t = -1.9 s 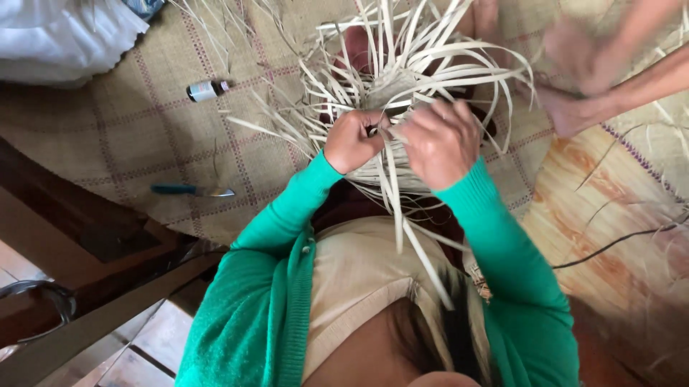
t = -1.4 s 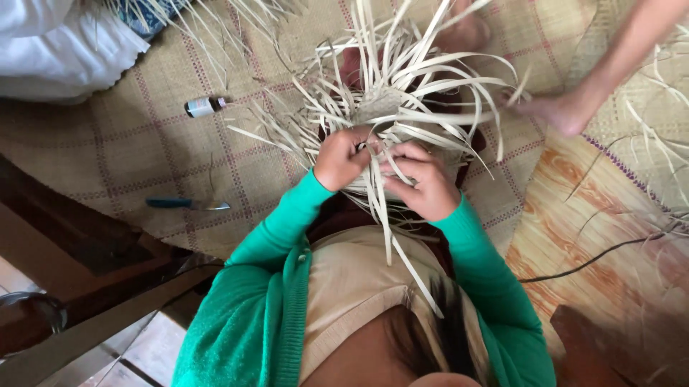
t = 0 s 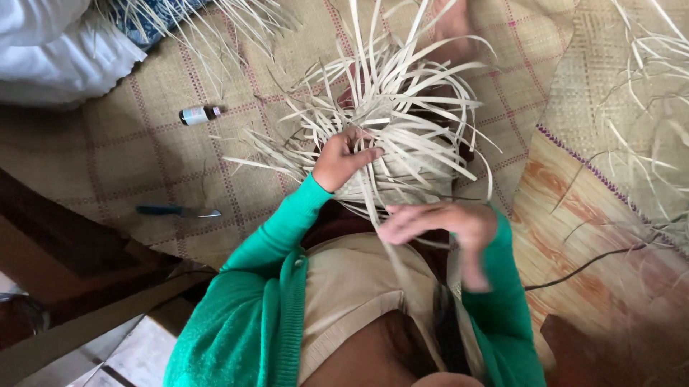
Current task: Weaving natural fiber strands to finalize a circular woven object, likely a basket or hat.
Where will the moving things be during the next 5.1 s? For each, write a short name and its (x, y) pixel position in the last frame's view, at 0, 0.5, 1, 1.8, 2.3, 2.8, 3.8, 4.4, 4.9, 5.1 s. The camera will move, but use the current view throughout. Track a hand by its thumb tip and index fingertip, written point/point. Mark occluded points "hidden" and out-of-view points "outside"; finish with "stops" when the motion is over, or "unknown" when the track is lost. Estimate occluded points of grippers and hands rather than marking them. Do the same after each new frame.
partly woven pale fiber basket: (392, 142) (387, 156) (390, 138) (416, 152) (401, 165) (406, 162) (411, 165) (386, 159) (388, 153) (390, 154)
left hand: (378, 151)/(372, 145) (386, 162)/(380, 150) (387, 157)/(381, 146) (396, 147)/(396, 143) (314, 151)/(317, 146) (381, 170)/(371, 166) (395, 172)/(383, 171) (402, 160)/(398, 157) (363, 160)/(362, 158) (366, 161)/(368, 159)
right hand: (463, 282)/(389, 230) (387, 148)/(384, 143) (387, 151)/(387, 148) (333, 221)/(319, 205) (393, 189)/(405, 177) (389, 186)/(402, 159) (427, 204)/(477, 154) (394, 208)/(426, 173) (431, 222)/(448, 188) (443, 233)/(434, 218)

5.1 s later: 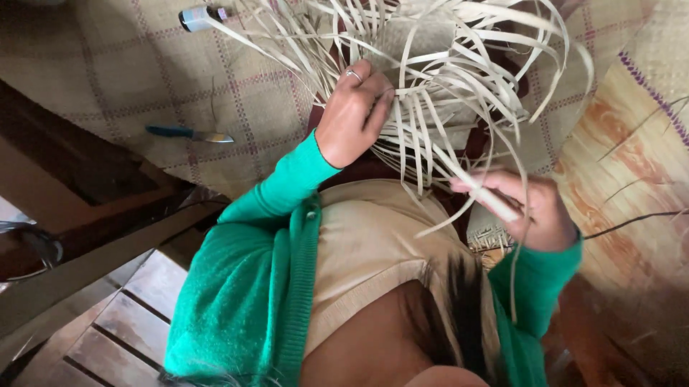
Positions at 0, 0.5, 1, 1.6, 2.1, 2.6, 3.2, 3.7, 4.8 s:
left hand: (388, 96)/(391, 93) (389, 100)/(393, 99) (387, 113)/(402, 102) (402, 114)/(403, 100) (394, 110)/(393, 95) (397, 105)/(396, 97) (397, 112)/(396, 106) (396, 107)/(390, 100) (396, 115)/(397, 106)
right hand: (474, 189)/(465, 172) (453, 107)/(434, 115) (402, 129)/(407, 120) (415, 92)/(414, 90) (413, 108)/(417, 88) (422, 101)/(417, 88) (420, 118)/(413, 116) (448, 114)/(440, 97) (420, 108)/(428, 101)

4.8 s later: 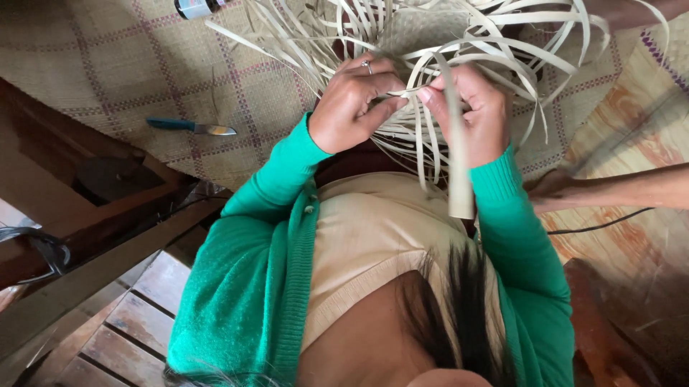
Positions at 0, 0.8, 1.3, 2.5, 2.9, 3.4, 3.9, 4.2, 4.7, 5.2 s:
left hand: (399, 105)/(400, 95) (397, 107)/(401, 101) (402, 105)/(402, 103) (391, 94)/(392, 98) (392, 98)/(393, 100) (398, 90)/(398, 93) (406, 94)/(407, 94) stops
right hand: (425, 97)/(434, 89) (423, 103)/(429, 96) (424, 101)/(430, 97) (424, 90)/(416, 72) (402, 104)/(402, 99) (412, 108)/(408, 93) (421, 80)/(418, 70) (425, 75)/(433, 52) (421, 83)/(420, 69) (408, 121)/(405, 112)

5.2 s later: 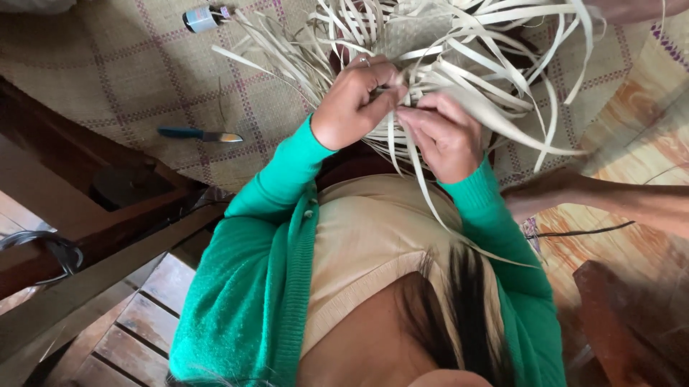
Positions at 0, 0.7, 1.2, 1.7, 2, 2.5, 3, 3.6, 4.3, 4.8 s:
left hand: (399, 95)/(397, 95) (402, 97)/(400, 91) (398, 89)/(394, 84) (399, 91)/(393, 93) (394, 96)/(402, 92) (400, 91)/(394, 96) (405, 99)/(403, 95) (402, 103)/(396, 102) (397, 87)/(399, 88) (416, 40)/(397, 64)
right hand: (405, 120)/(402, 111) (421, 75)/(419, 66) (425, 72)/(419, 66) (418, 83)/(415, 89) (402, 110)/(400, 103) (418, 122)/(417, 109) (483, 70)/(470, 33) (427, 87)/(421, 78) (410, 115)/(403, 87) (382, 129)/(364, 113)

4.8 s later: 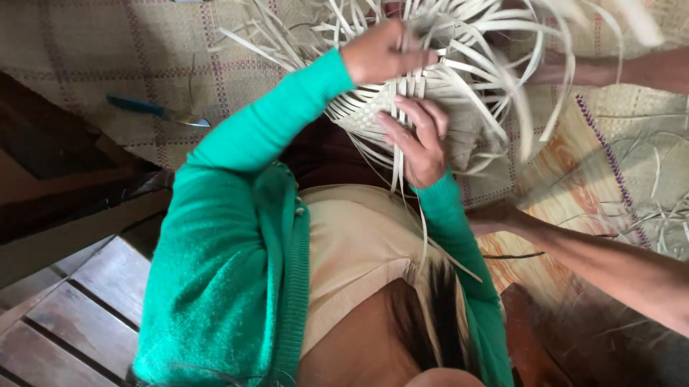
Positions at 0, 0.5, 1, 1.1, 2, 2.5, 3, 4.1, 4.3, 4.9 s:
left hand: (432, 61)/(407, 78) outside/(372, 11) (378, 72)/(380, 78) (381, 78)/(378, 87) (380, 93)/(385, 99) (382, 107)/(382, 107) (386, 110)/(385, 99) (385, 94)/(392, 95) (385, 94)/(391, 95) (389, 88)/(390, 91)
right hand: (382, 136)/(374, 117) (383, 125)/(373, 104) (385, 131)/(379, 112) (411, 131)/(402, 109) (445, 98)/(447, 91) (445, 101)/(447, 93) (443, 97)/(441, 90) (447, 92)/(447, 83) (448, 92)/(449, 85) (458, 95)/(463, 85)

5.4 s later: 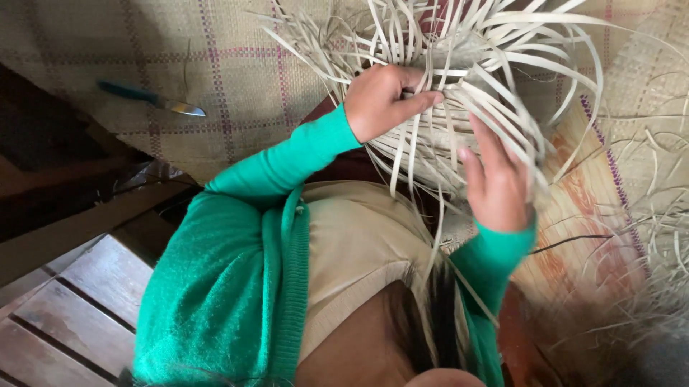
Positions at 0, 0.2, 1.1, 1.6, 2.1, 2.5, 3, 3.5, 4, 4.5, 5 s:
partly woven pale fiber basket: (447, 105) (449, 105) (439, 105) (439, 104) (431, 106) (431, 108) (432, 107) (443, 105) (443, 107) (445, 113) (449, 122)
left hand: (435, 98)/(410, 106) (436, 97)/(395, 115) (423, 101)/(423, 96) (438, 75)/(434, 73) (361, 0)/(360, 5) (420, 100)/(420, 88) (336, 41)/(332, 38) (409, 92)/(411, 74) (408, 93)/(414, 70) (428, 112)/(425, 111) (429, 118)/(425, 101)
right hand: (465, 146)/(473, 117) (467, 162)/(454, 144) (448, 99)/(446, 89) (440, 106)/(440, 100) (438, 100)/(437, 94) (434, 105)/(433, 99) (440, 102)/(435, 92) (460, 114)/(464, 102) (465, 118)/(473, 108) (545, 31)/outside (450, 115)/(457, 97)

